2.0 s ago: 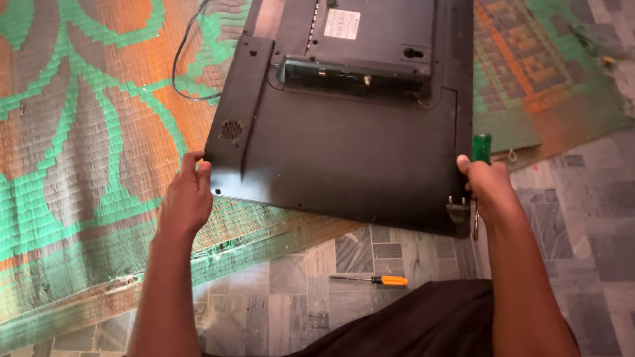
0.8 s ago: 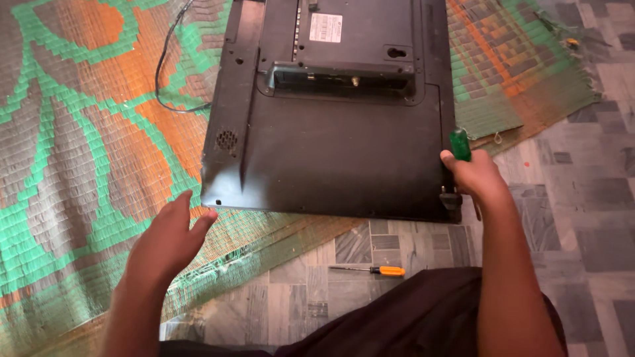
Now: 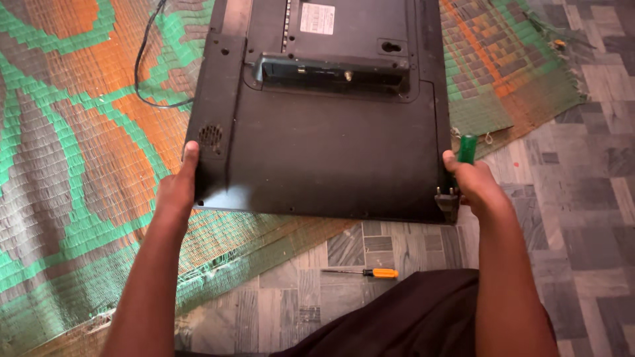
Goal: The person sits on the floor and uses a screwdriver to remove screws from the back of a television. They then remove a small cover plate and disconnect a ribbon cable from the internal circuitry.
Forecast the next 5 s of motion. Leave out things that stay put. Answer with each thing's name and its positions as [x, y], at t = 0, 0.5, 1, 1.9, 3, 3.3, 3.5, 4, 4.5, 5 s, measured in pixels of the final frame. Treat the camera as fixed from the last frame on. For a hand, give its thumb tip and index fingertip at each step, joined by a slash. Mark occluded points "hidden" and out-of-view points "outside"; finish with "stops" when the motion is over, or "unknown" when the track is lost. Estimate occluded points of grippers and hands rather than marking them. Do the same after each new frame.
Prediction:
black flat-screen television: [322, 87] [326, 79] [321, 77] [330, 88] [334, 93] [352, 97] [365, 99] [367, 101] [356, 97] [364, 91]
green-handled screwdriver: [465, 159] [488, 149] [495, 137] [483, 154] [459, 155] [440, 159] [432, 159] [428, 157] [465, 178] [464, 195]
left hand: [193, 147]/[189, 184] [186, 133]/[185, 173] [177, 135]/[187, 174] [200, 166]/[186, 198] [228, 161]/[222, 183] [251, 170]/[254, 187] [273, 181]/[279, 191] [274, 171]/[237, 182] [285, 110]/[255, 73] [287, 104]/[261, 70]
right hand: [447, 155]/[451, 172] [469, 138]/[472, 161] [478, 123]/[477, 151] [466, 147]/[475, 167] [430, 149]/[440, 150] [414, 147]/[429, 150] [408, 148]/[423, 152] [406, 150]/[418, 161] [444, 181]/[454, 208] [442, 197]/[457, 218]

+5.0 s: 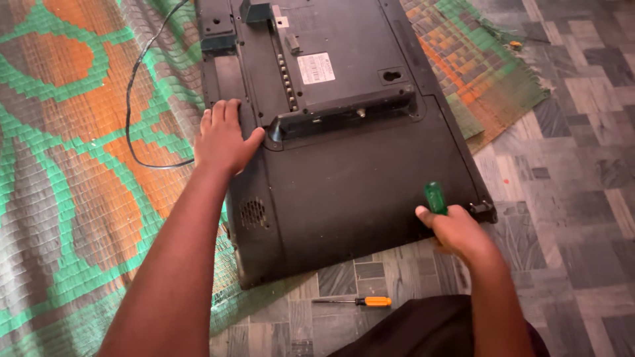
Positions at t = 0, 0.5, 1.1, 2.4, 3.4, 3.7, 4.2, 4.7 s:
black flat-screen television: [335, 114] [340, 115] [326, 121] [325, 125] [317, 125] [317, 125] [313, 129] [324, 126]
green-handled screwdriver: [439, 207] [467, 211] [491, 174] [497, 191] [485, 192] [483, 192] [480, 193] [493, 188]
left hand: [261, 132]/[231, 99] [267, 138]/[240, 109] [277, 155]/[242, 136] [234, 119]/[196, 127] [227, 110]/[205, 122] [219, 112]/[203, 121] [209, 123]/[197, 127] [210, 124]/[198, 127]
right hand: [419, 210]/[434, 230] [450, 194]/[451, 204] [478, 155]/[478, 167] [490, 168]/[489, 170] [478, 171]/[476, 174] [475, 171]/[475, 174] [470, 169]/[470, 174] [484, 167]/[487, 163]

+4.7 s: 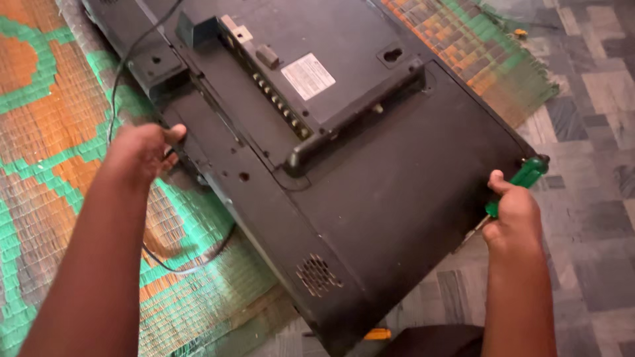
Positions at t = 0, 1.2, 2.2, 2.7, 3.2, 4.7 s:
black flat-screen television: [317, 129] [308, 115] [290, 113] [253, 135] [253, 138] [243, 120]
green-handled screwdriver: [504, 197] [501, 193] [512, 167] [490, 144] [489, 152] [483, 175]
left hand: [182, 128]/[168, 131] [188, 96]/[178, 100] [146, 126]/[140, 120] [86, 211]/[87, 202] [109, 195]/[110, 188] [118, 196]/[116, 186]
right hand: [495, 174]/[497, 169] [487, 171]/[484, 172] [498, 150]/[499, 149] [486, 118]/[481, 127] [491, 119]/[485, 148] [466, 159]/[468, 174]

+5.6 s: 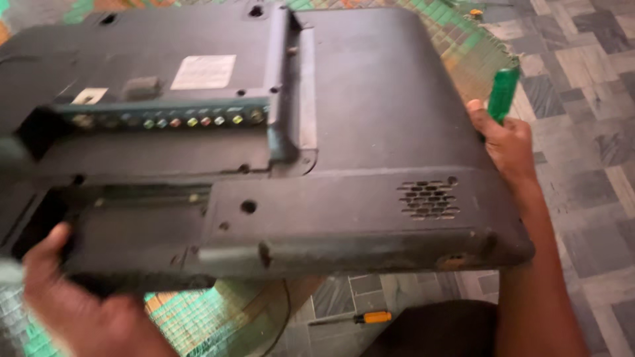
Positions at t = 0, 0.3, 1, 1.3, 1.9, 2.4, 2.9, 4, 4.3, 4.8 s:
black flat-screen television: [223, 134] [208, 151] [216, 152] [229, 151] [237, 179] [239, 193] stops
green-handled screwdriver: [499, 107] [456, 91] [484, 117] [506, 128] [496, 183] [429, 254] [444, 234] [464, 245] [470, 239] [468, 241]
left hand: [135, 283]/[74, 237] [116, 280]/[106, 253] [136, 256]/[147, 239] [160, 256]/[167, 243] [202, 272]/[212, 259] [235, 292]/[229, 283] [246, 303]/[244, 290] [248, 304]/[246, 287] [250, 296]/[254, 280] [251, 302]/[239, 282]
right hand: [475, 106]/[470, 133] [438, 87]/[433, 111] [463, 117]/[448, 116] [481, 125]/[467, 126] [464, 192]/[453, 189] [415, 261]/[434, 270] [418, 228]/[416, 232] [442, 226]/[451, 235] [442, 229]/[449, 233] [440, 244]/[454, 255]

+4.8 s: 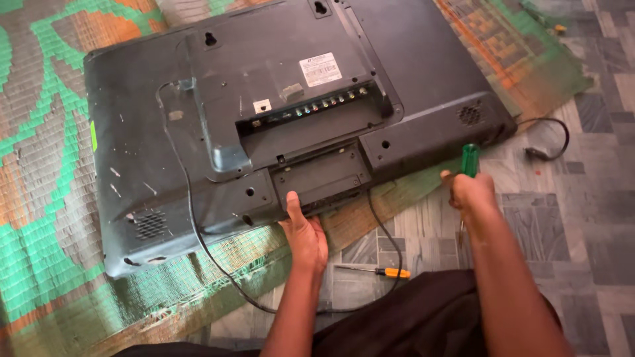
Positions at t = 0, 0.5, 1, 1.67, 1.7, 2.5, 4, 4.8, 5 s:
black flat-screen television: [286, 114] [308, 104] [317, 108] [313, 117] [313, 117] [305, 114] [253, 139] stops
green-handled screwdriver: [468, 173] [477, 189] [481, 186] [485, 136] [482, 136] [459, 130] [338, 163] [314, 184] [315, 183]
left hand: [291, 198]/[277, 188] [296, 196]/[279, 186] [302, 201]/[284, 191] [305, 209]/[295, 210] [304, 209]/[296, 211] [301, 213]/[305, 210] [283, 179]/[283, 167] [281, 182]/[288, 182] [286, 188]/[292, 187]
right hand: [444, 175]/[455, 184] [450, 188]/[462, 198] [458, 193]/[475, 207] [458, 122]/[465, 123] [453, 122]/[460, 123] [432, 121]/[438, 128] [329, 172]/[338, 141] [309, 188]/[314, 159] [311, 188]/[316, 159]

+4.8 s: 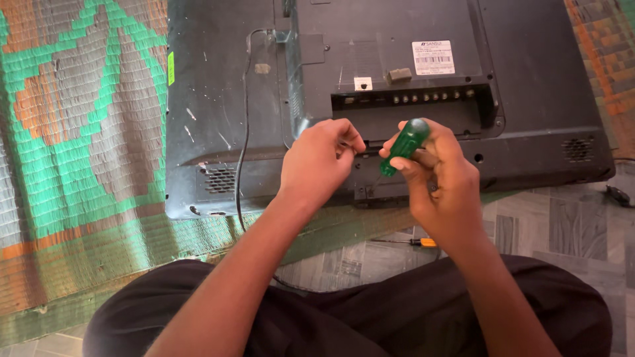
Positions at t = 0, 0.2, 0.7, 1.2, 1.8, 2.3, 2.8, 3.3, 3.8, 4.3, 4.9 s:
green-handled screwdriver: [401, 152] [401, 151] [404, 152] [398, 154] [400, 143] [400, 147] [389, 148] [400, 147] [400, 151] [386, 142] [393, 144]
left hand: [348, 147]/[355, 147] [351, 154]/[357, 153] [354, 155]/[358, 156] [356, 152]/[359, 153] [404, 155]/[399, 127] [411, 165]/[416, 122] [406, 161]/[385, 140] [413, 164]/[418, 131] [412, 170]/[417, 135] [409, 160]/[389, 129] [407, 165]/[392, 136]
right hand: [395, 156]/[406, 125] [396, 156]/[406, 126] [397, 157]/[410, 126] [393, 161]/[406, 131] [387, 163]/[404, 133] [382, 161]/[407, 150] [384, 167]/[384, 147] [384, 182]/[384, 145] [389, 174]/[386, 137] [378, 165]/[389, 140] [376, 163]/[386, 126]

